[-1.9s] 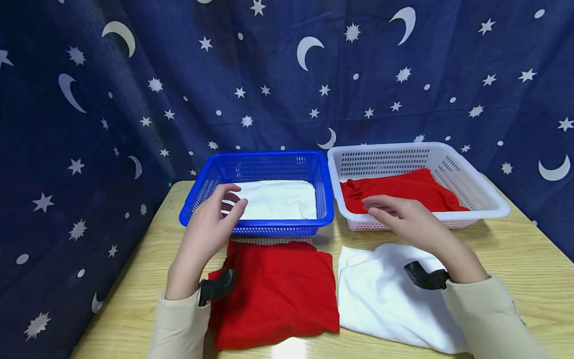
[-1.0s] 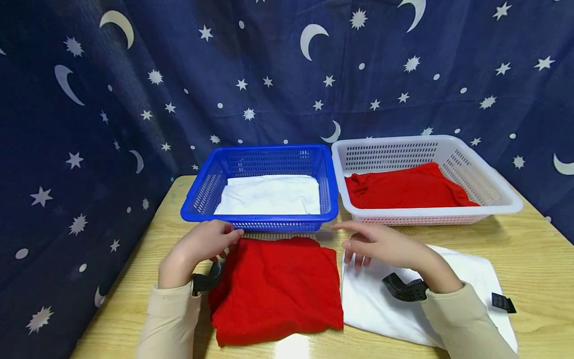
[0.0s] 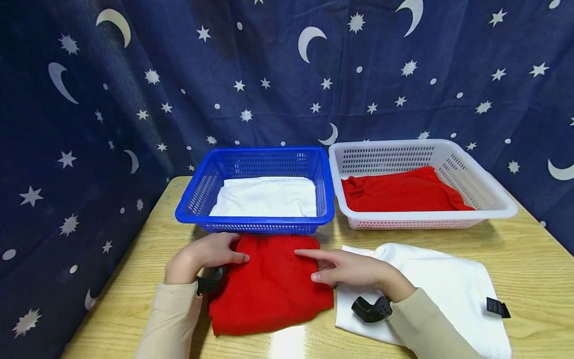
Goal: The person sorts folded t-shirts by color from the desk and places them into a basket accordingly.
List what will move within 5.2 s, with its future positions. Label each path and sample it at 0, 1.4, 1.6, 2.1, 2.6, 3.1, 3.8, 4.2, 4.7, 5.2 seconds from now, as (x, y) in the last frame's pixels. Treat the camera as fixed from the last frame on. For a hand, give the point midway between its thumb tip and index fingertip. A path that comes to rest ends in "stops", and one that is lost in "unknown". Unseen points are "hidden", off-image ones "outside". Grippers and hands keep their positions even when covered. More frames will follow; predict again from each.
folded red t-shirt: (272, 282) (316, 286) (334, 273) (352, 217) (373, 189) (390, 189) (407, 178) stops
left hand: (248, 253) (287, 249) (290, 237) (298, 186) (308, 163) (336, 182) (341, 167) (348, 173) (367, 179) (366, 174)
right hand: (307, 268) (341, 250) (361, 227) (395, 186) (431, 168) (442, 164) (462, 162) (454, 163) (456, 170) (451, 171)

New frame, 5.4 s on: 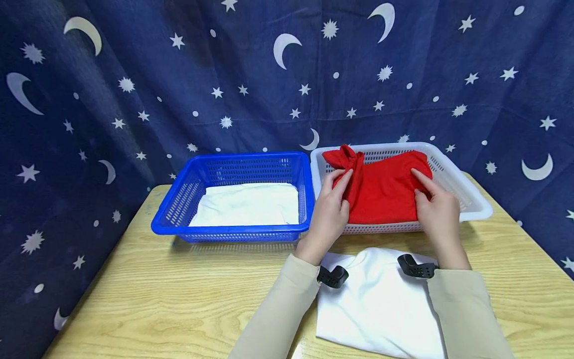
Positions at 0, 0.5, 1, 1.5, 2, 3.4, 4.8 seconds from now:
folded white t-shirt with black tag: (390, 301) (390, 301) (390, 301) (390, 301) (390, 301) (390, 301) (360, 288)
left hand: (350, 183) (358, 194) (361, 193) (357, 196) (351, 200) (334, 248) (324, 257)
right hand: (421, 177) (413, 193) (407, 182) (405, 188) (412, 189) (445, 239) (410, 258)

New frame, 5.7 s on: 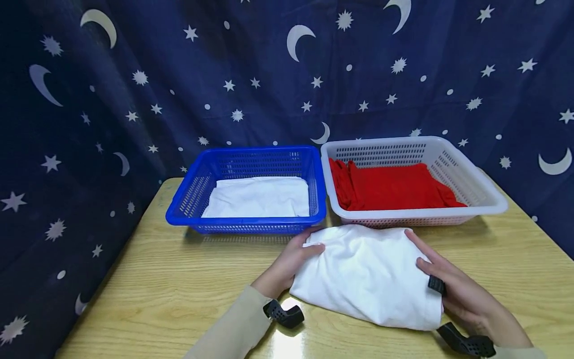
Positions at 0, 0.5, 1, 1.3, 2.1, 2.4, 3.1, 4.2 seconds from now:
folded white t-shirt with black tag: (370, 275) (383, 272) (385, 269) (380, 272) (398, 267) (392, 255) (371, 208) (294, 180)
left hand: (328, 238) (334, 244) (340, 263) (339, 264) (343, 251) (343, 242) (313, 194) (254, 168)

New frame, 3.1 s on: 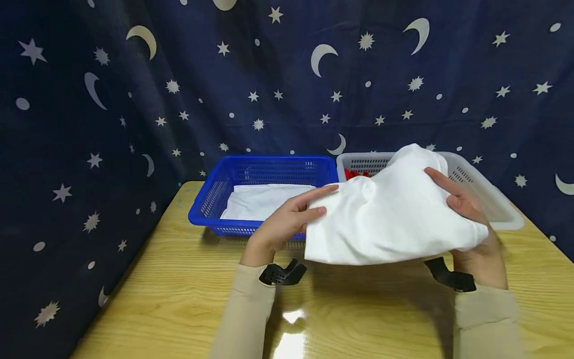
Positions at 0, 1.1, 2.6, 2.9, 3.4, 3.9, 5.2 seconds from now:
folded white t-shirt with black tag: (393, 213) (316, 186) (286, 185) (283, 187) (278, 189) (277, 191) (275, 195)
left hand: (334, 200) (276, 173) (249, 174) (245, 177) (239, 177) (240, 182) (245, 188)
right hand: (440, 183) (371, 171) (323, 171) (317, 174) (310, 180) (307, 186) (299, 193)

